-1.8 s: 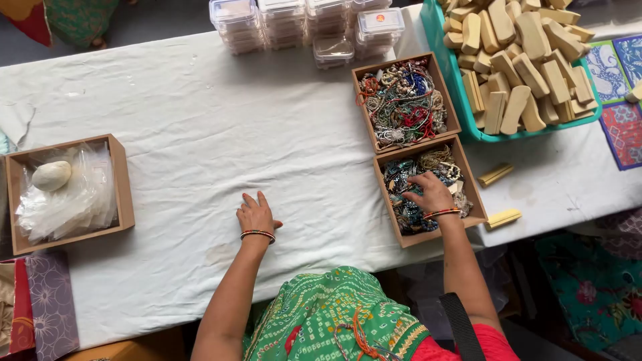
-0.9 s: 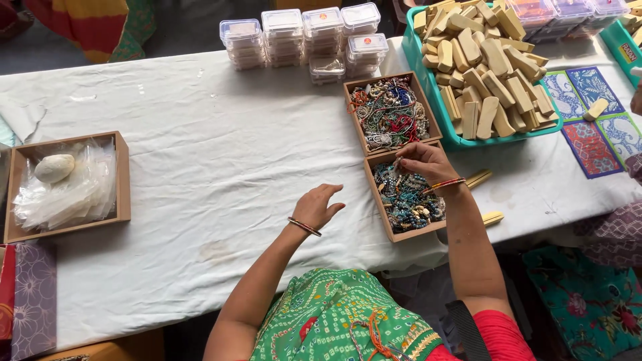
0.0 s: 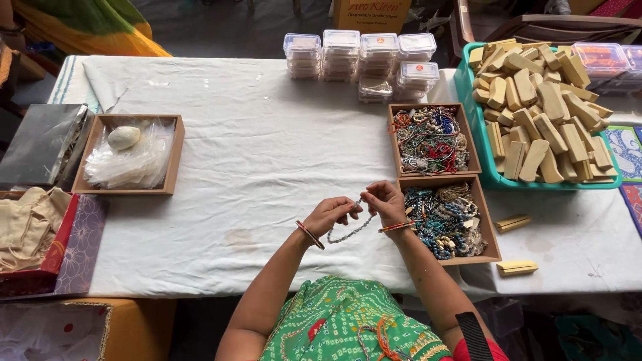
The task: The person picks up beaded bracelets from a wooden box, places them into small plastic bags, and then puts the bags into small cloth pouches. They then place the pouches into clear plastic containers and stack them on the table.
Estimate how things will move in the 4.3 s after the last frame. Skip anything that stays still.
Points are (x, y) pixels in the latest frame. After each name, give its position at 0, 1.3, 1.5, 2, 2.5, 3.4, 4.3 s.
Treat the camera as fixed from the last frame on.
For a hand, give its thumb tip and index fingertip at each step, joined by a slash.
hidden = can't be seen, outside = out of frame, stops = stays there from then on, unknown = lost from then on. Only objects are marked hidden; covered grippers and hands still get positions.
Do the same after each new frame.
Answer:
grey beaded bracelet: (349, 221) (331, 206) (326, 201) (283, 191) (235, 184) (212, 191) (267, 199)
left hand: (351, 206)/(357, 213) (323, 199)/(327, 201) (320, 196)/(325, 198) (285, 194)/(285, 191) (243, 189)/(240, 194) (202, 189)/(200, 183) (92, 149)/(90, 153)
right hand: (366, 193)/(369, 190) (337, 192)/(338, 189) (330, 193)/(332, 190) (292, 196)/(290, 193) (245, 181)/(243, 179) (223, 176)/(215, 181) (273, 188)/(264, 190)

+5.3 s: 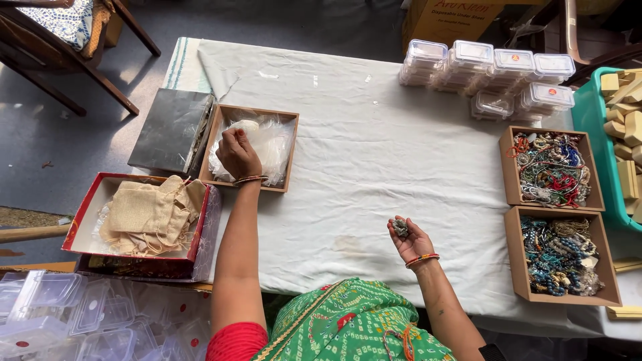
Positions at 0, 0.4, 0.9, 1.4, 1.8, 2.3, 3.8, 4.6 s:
grey beaded bracelet: (400, 228) (415, 228) (441, 249) (426, 243) (413, 242) (405, 225) hidden (402, 217)
small clear plastic bag: (237, 138) (360, 211) (381, 211) (380, 213) (393, 208) (390, 221) (401, 193) (433, 202)
left hand: (241, 128)/(240, 132) (353, 175)/(348, 161) (369, 263)/(379, 236) (383, 240)/(384, 236) (402, 234)/(400, 226) (398, 223)/(402, 216) (376, 194)/(376, 191) (410, 211)/(410, 204)
right hand: (409, 219)/(397, 217) (425, 219)/(411, 217) (450, 239)/(437, 236) (433, 233)/(421, 233) (421, 231)/(407, 233) (428, 222)/(413, 216) (434, 209)/(432, 203) (473, 203)/(471, 200)

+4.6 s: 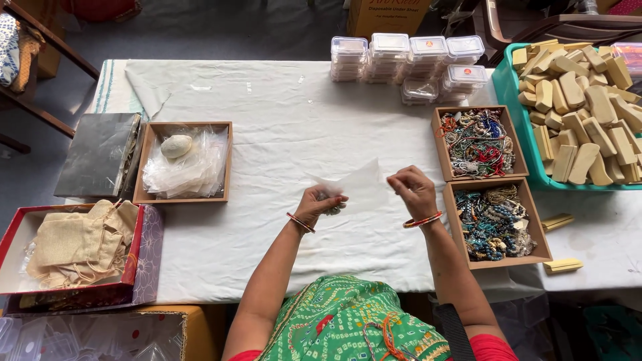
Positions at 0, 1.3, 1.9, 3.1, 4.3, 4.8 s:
grey beaded bracelet: (332, 206) hidden (400, 214) (422, 209) hidden (344, 211)
small clear plastic bag: (356, 187) (390, 207) (417, 207) (448, 193) (361, 213) (349, 202)
left hand: (337, 199)/(338, 192) (363, 207)/(372, 199) (395, 196)/(398, 194) (435, 216)/(427, 192) (349, 200)/(346, 199) (348, 206)/(344, 202)
right hand: (390, 181)/(389, 179) (416, 208)/(410, 202) (441, 198)/(439, 192) (435, 211)/(435, 206) (362, 226)/(353, 197) (354, 201)/(351, 201)

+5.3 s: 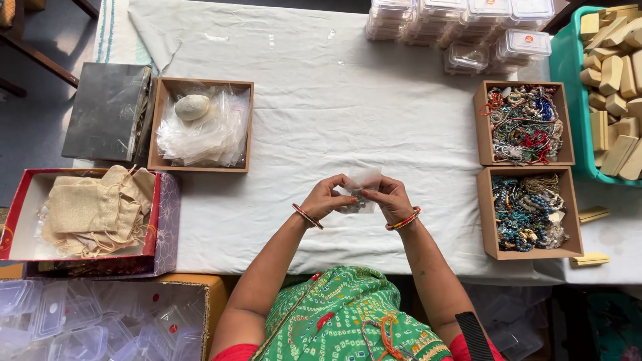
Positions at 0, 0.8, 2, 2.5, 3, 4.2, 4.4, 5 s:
grey beaded bracelet: (356, 203) (310, 201) hidden hidden hidden (460, 220) hidden hidden
small clear plastic bag: (359, 192) (311, 192) (323, 197) (341, 205) (365, 234) (461, 216) (454, 220) (421, 217)
beige cloth pouch: (82, 207) (82, 207) (83, 203) (91, 203) (347, 187) (438, 188) (430, 178) (420, 186)
left hand: (354, 199)/(355, 190) (307, 189)/(302, 186) (125, 209)/(97, 202) (111, 217)/(107, 215) (341, 192)/(338, 190) (447, 209)/(457, 196) (453, 213)/(465, 198) (420, 213)/(418, 202)
right hand: (366, 192)/(364, 184) (326, 187)/(322, 178) (327, 200)/(322, 190) (346, 207)/(341, 197) (377, 236)/(372, 232) (471, 215)/(466, 209) (458, 216)/(457, 212) (433, 214)/(439, 207)

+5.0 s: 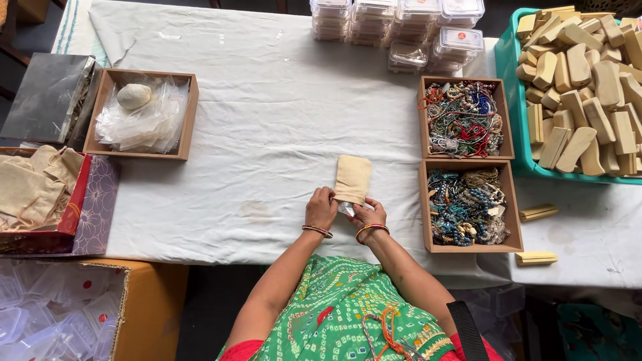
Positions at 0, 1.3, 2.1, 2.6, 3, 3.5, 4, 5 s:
left hand: (334, 201)/(331, 190) (338, 205)/(337, 198) (335, 206)/(336, 196) (352, 196)/(357, 182) (339, 203)/(339, 184) (334, 201)/(337, 189) (322, 203)/(324, 197) (336, 203)/(344, 198)
right hand: (356, 205)/(366, 199) (349, 227)/(348, 205) (350, 217)/(345, 206) (353, 211)/(353, 202) (361, 210)/(360, 210) (345, 215)/(347, 189) (368, 200)/(367, 198) (353, 208)/(345, 199)

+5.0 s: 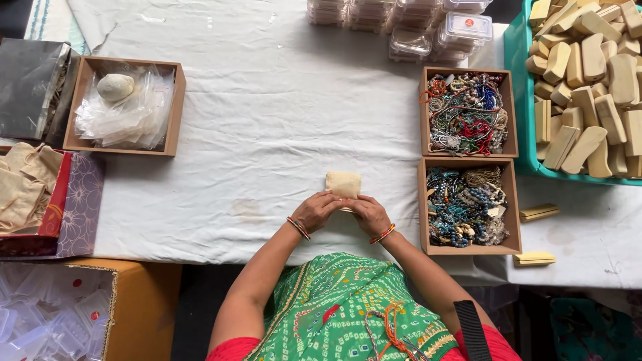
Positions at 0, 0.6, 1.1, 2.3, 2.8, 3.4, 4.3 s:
beige cloth pouch: (343, 189) (338, 190) (337, 195) (338, 193) (338, 194) (339, 193) (254, 203)
left hand: (334, 206)/(343, 202) (328, 202)/(334, 192) (329, 203)/(332, 200) (326, 207)/(327, 200) (330, 189)/(325, 181) (328, 188)/(322, 178) (238, 196)/(240, 190)
right hand: (351, 210)/(344, 201) (346, 209)/(344, 195) (355, 206)/(345, 199) (353, 206)/(352, 198) (351, 195)/(347, 184) (346, 187)/(345, 178) (276, 200)/(273, 178)

